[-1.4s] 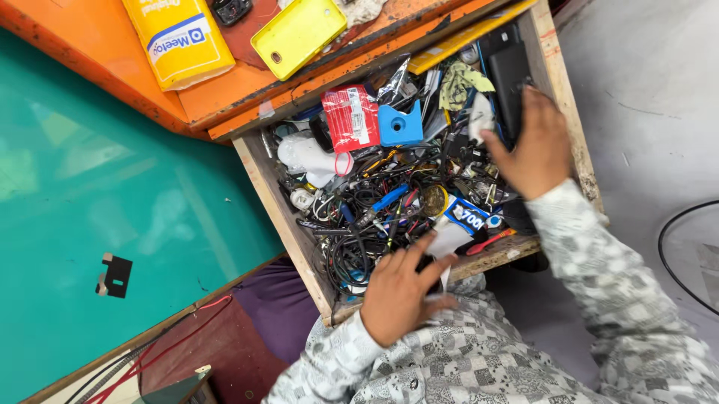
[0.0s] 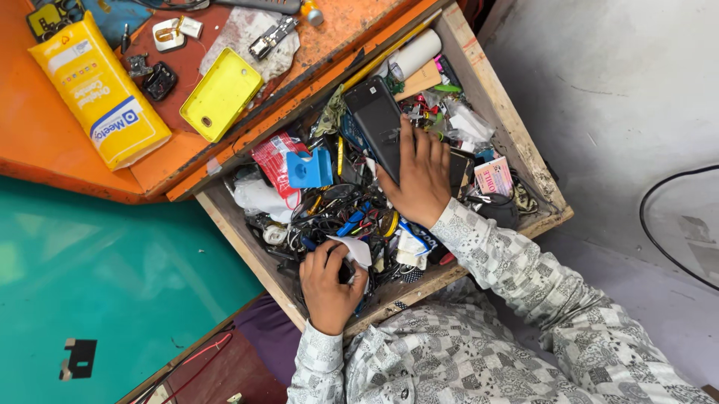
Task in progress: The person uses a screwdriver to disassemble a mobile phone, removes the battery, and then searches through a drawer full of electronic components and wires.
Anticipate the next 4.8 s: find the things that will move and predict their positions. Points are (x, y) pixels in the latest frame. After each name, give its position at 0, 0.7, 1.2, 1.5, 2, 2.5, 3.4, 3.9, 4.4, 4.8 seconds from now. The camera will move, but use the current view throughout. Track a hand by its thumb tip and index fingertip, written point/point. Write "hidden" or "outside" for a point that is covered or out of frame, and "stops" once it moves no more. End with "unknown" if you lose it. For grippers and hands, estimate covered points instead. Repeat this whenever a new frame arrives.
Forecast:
black rectangular power bank: (379, 126) (377, 133) (415, 133) (408, 123) (411, 147) stops
small black mobile phone: (344, 270) (346, 269) (347, 271) (350, 276) (339, 294) (331, 302) (319, 309) (305, 321) (296, 323) (295, 319)
green-handled screwdriver: hidden hidden hidden hidden (430, 146) (397, 255) (369, 288) (363, 287) (351, 291) (347, 290)
white paper slip: (354, 249) (357, 245) (353, 250) (352, 258) (357, 270) (301, 320) (293, 345) stops
left hand: (357, 264)/(346, 247) (357, 264)/(346, 247) (358, 264)/(347, 248) (360, 266)/(349, 249) (365, 287)/(342, 264) (361, 292)/(331, 262) (269, 294)/(321, 258) (277, 324)/(309, 270) (272, 333)/(301, 274) (271, 327)/(300, 272)
right hand: (382, 172)/(410, 119) (388, 170)/(409, 127) (434, 126)/(451, 129) (438, 123)/(453, 119) (431, 153)/(433, 139) (393, 266)/(373, 225) (363, 293)/(360, 278) (356, 294)/(355, 277) (354, 298)/(350, 274) (354, 300)/(335, 263)

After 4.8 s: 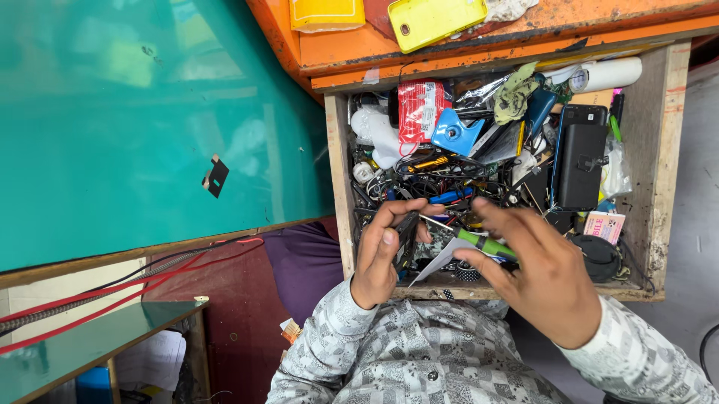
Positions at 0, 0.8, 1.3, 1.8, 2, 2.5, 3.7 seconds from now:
wooden drawer: (500, 182) (500, 182) (500, 182) (500, 182) (500, 182) (485, 156) (515, 97)
small black mobile phone: (406, 238) (411, 73) (401, 22) (402, 40) (373, 91) (353, 275) hidden
green-handled screwdriver: (474, 239) (506, 64) outside (507, 1) (536, 43) (534, 280) (474, 116)
white paper slip: (445, 257) (445, 257) (445, 257) (445, 257) (445, 257) (445, 257) (474, 78)
left hand: (392, 231)/(424, 201) (405, 31)/(435, 30) outside outside (362, 39)/(401, 33) (366, 290)/(370, 267) (432, 144)/(447, 83)
right hand: (473, 252)/(481, 209) (485, 89)/(499, 35) (487, 4)/outside (498, 17)/outside (539, 74)/(548, 46) (530, 289)/(533, 262) (462, 100)/(465, 58)

